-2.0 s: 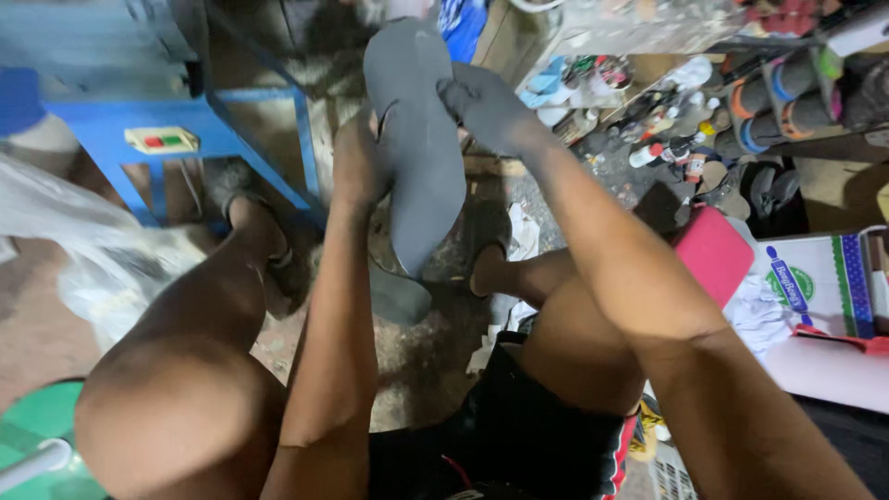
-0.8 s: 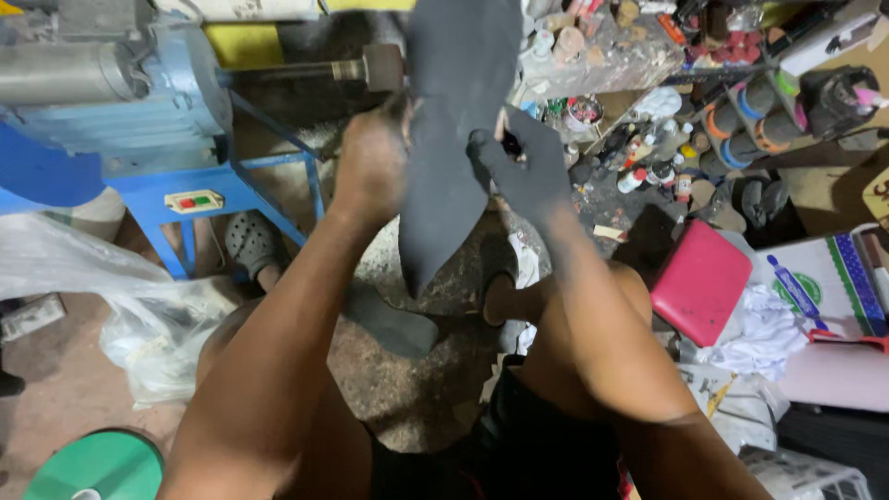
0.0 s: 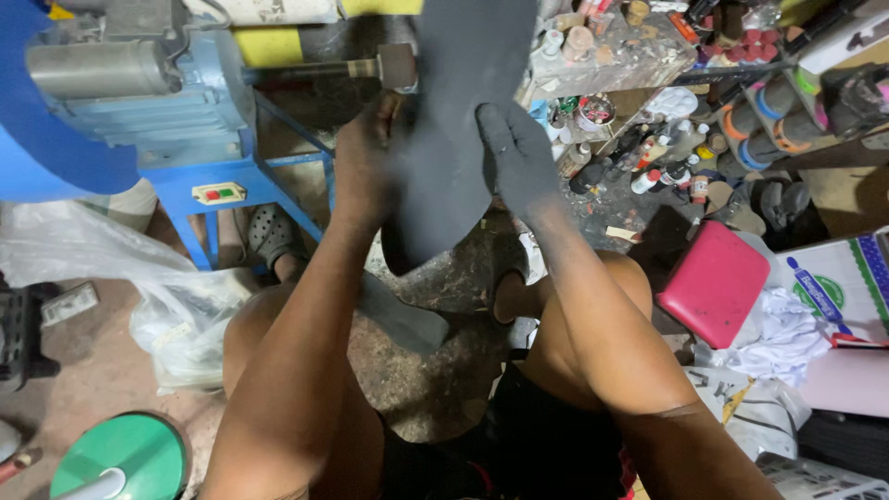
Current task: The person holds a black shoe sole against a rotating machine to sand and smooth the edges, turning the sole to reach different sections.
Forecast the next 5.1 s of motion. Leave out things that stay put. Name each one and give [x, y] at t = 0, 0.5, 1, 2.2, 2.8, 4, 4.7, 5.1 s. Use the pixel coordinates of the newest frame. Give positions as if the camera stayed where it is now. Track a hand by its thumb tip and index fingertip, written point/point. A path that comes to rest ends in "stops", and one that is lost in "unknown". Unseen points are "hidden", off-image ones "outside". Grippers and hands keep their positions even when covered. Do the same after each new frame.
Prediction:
black shoe sole: [456, 118] [455, 148] [444, 160] [381, 131] [384, 129] [382, 126] [384, 148] [384, 148]
left hand: [410, 119]/[416, 103] [435, 121]/[416, 95] [416, 116]/[401, 97] [336, 97]/[367, 82] [336, 96]/[367, 85] [331, 87]/[361, 80] [331, 94]/[357, 88] [327, 97]/[352, 91]
right hand: [487, 115]/[476, 123] [500, 104]/[513, 127] [481, 128]/[480, 119] [392, 107]/[386, 101] [394, 123]/[389, 110] [392, 132]/[393, 106] [397, 160]/[394, 133] [386, 133]/[381, 131]

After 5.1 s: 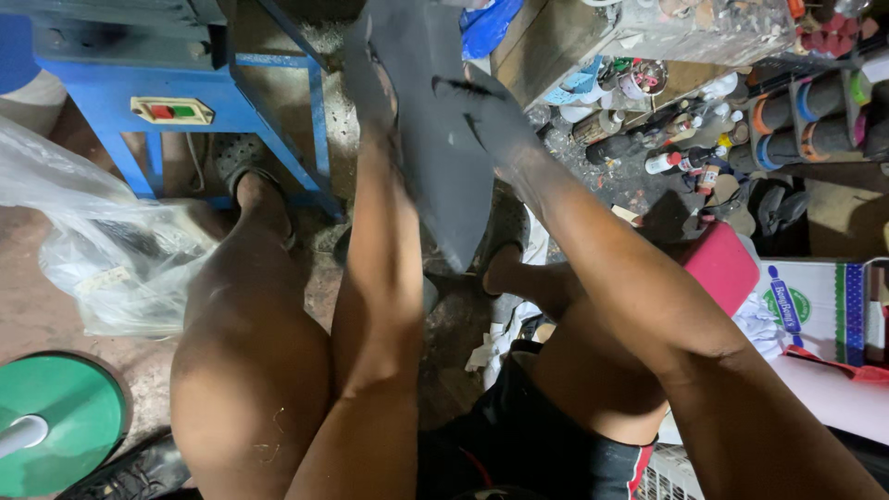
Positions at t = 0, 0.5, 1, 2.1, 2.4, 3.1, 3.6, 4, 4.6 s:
black shoe sole: [433, 104] [428, 86] [440, 126] [450, 102] [457, 105] [464, 163] [473, 125] [473, 111] [471, 104]
left hand: [369, 15]/[403, 14] [402, 14]/[427, 15] [400, 36]/[423, 34] [442, 53]/[457, 52] [450, 67]/[462, 65] [424, 60]/[423, 60] [455, 55]/[460, 38] [450, 25]/[460, 9] [456, 44]/[464, 21]
right hand: [441, 85]/[429, 77] [443, 63]/[434, 52] [457, 108]/[448, 94] [468, 85]/[458, 69] [476, 90]/[467, 72] [476, 141]/[467, 131] [493, 75]/[485, 67] [497, 41]/[479, 33] [487, 40]/[474, 34]

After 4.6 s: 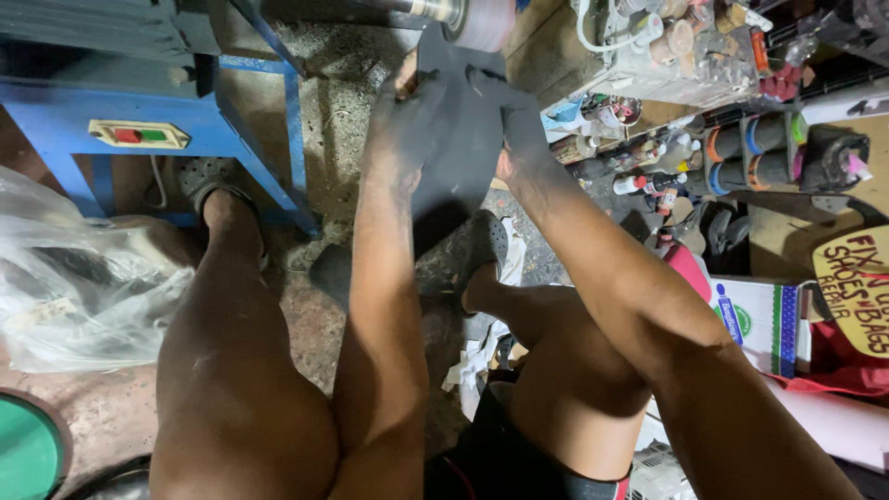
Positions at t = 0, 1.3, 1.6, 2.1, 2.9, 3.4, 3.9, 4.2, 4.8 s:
black shoe sole: [458, 142] [439, 139] [445, 137] [443, 135] [438, 126] [450, 142] [449, 134] [445, 134] [438, 86]
left hand: [445, 80]/[455, 55] [422, 86]/[424, 40] [417, 77]/[417, 36] [423, 78]/[422, 49] [409, 72]/[404, 26] [419, 95]/[414, 54] [404, 74]/[399, 42] [399, 62]/[394, 34] [416, 83]/[408, 124]
right hand: [478, 75]/[463, 66] [469, 80]/[456, 70] [470, 80]/[456, 71] [475, 82]/[458, 72] [455, 75]/[437, 70] [465, 92]/[450, 75] [474, 85]/[467, 50] [468, 76]/[461, 37] [476, 77]/[466, 80]

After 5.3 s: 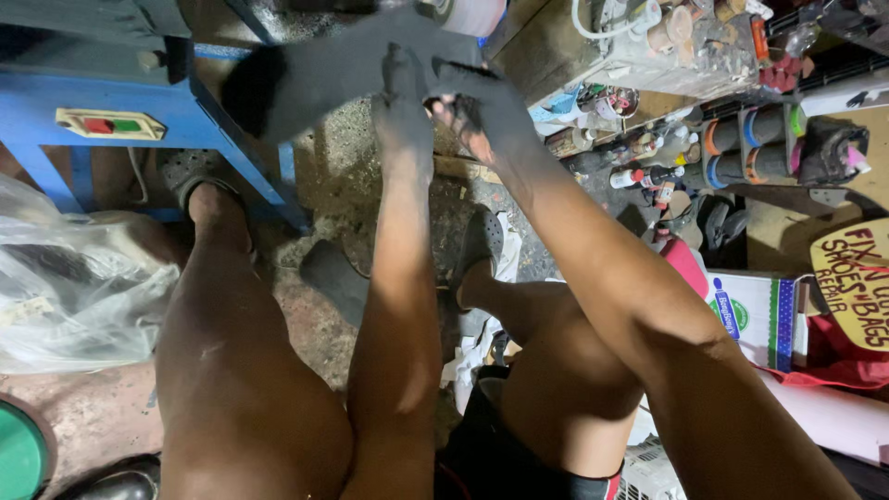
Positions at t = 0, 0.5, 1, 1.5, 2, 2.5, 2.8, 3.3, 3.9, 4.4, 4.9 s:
black shoe sole: [347, 67] [351, 59] [350, 75] [342, 75] [359, 94] [361, 75] [372, 82] [349, 45] [368, 28] [383, 39] [402, 47]
left hand: [394, 57]/[388, 71] [399, 51]/[418, 68] [409, 79]/[420, 93] [397, 65]/[416, 74] [434, 128]/[406, 89] [388, 72]/[407, 60] [400, 94]/[405, 98] [404, 61]/[395, 75] [397, 42]/[398, 35] [395, 63]/[374, 62] [397, 45]/[397, 46]
right hand: [448, 77]/[450, 60] [455, 62]/[451, 70] [453, 70]/[444, 67] [448, 59]/[437, 57] [449, 75]/[441, 66] [438, 48]/[427, 40] [473, 61]/[455, 64] [458, 93]/[454, 91] [453, 66]/[442, 62] [453, 82]/[444, 81] [453, 58]/[437, 47]

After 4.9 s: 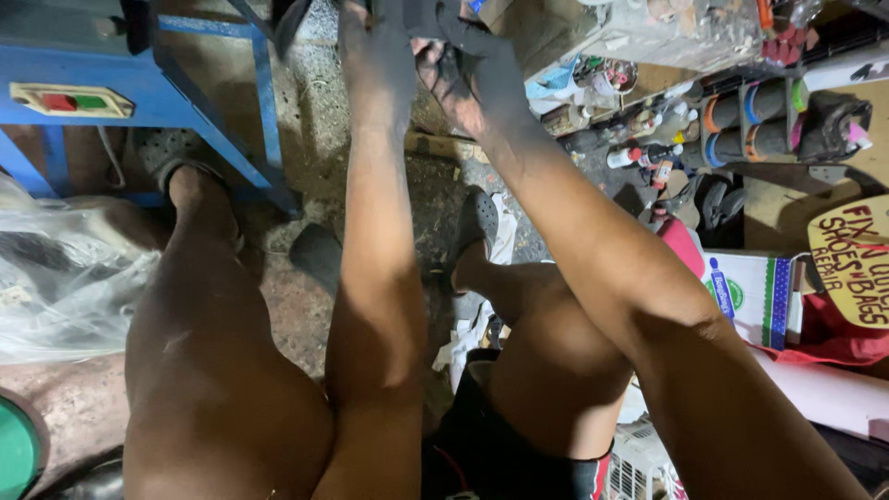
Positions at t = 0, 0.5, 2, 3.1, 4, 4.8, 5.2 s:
black shoe sole: [396, 8] outside [403, 16] [412, 15] [397, 21] [417, 23] [425, 31]
left hand: [390, 6]/[391, 8] [396, 39]/[395, 23] outside outside [379, 29]/[380, 32] outside [397, 32]/[370, 10]
right hand: [452, 22]/[435, 10] [449, 38]/[439, 32] [448, 43]/[441, 30] [439, 32]/[433, 18] [435, 37]/[435, 50] [443, 10]/[422, 15] [450, 35]/[435, 42]

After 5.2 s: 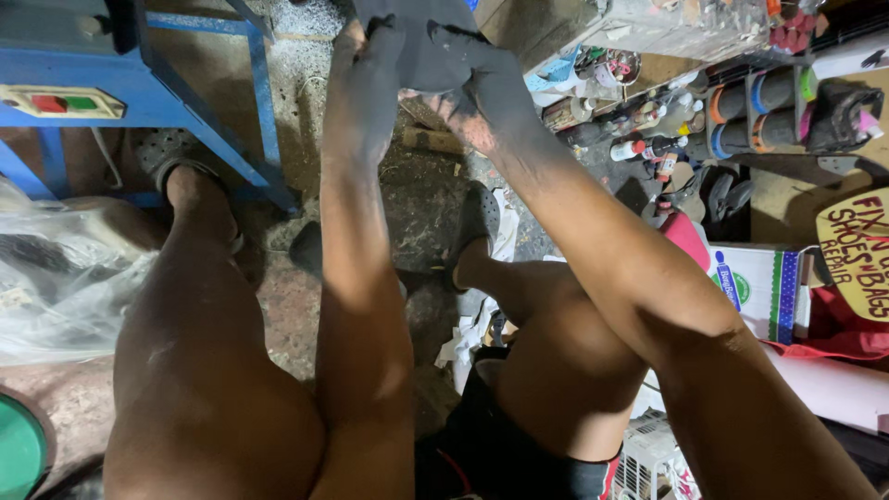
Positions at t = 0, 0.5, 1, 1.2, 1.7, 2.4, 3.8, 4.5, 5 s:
black shoe sole: [421, 31] [414, 45] [415, 32] [411, 29] [423, 42] [422, 38] [405, 55] [418, 48] [427, 51]
left hand: [392, 32]/[364, 10] [392, 44]/[405, 19] [360, 4]/outside outside [375, 11]/outside [376, 16]/[380, 1] [393, 66]/[396, 33] [366, 5]/outside outside
right hand: [446, 34]/[431, 41] [436, 40]/[432, 28] [431, 37]/[416, 38] [431, 24]/[413, 25] [450, 44]/[432, 36] [450, 32]/[440, 28] [438, 38]/[442, 22] [445, 50]/[432, 32] [459, 40]/[446, 32]

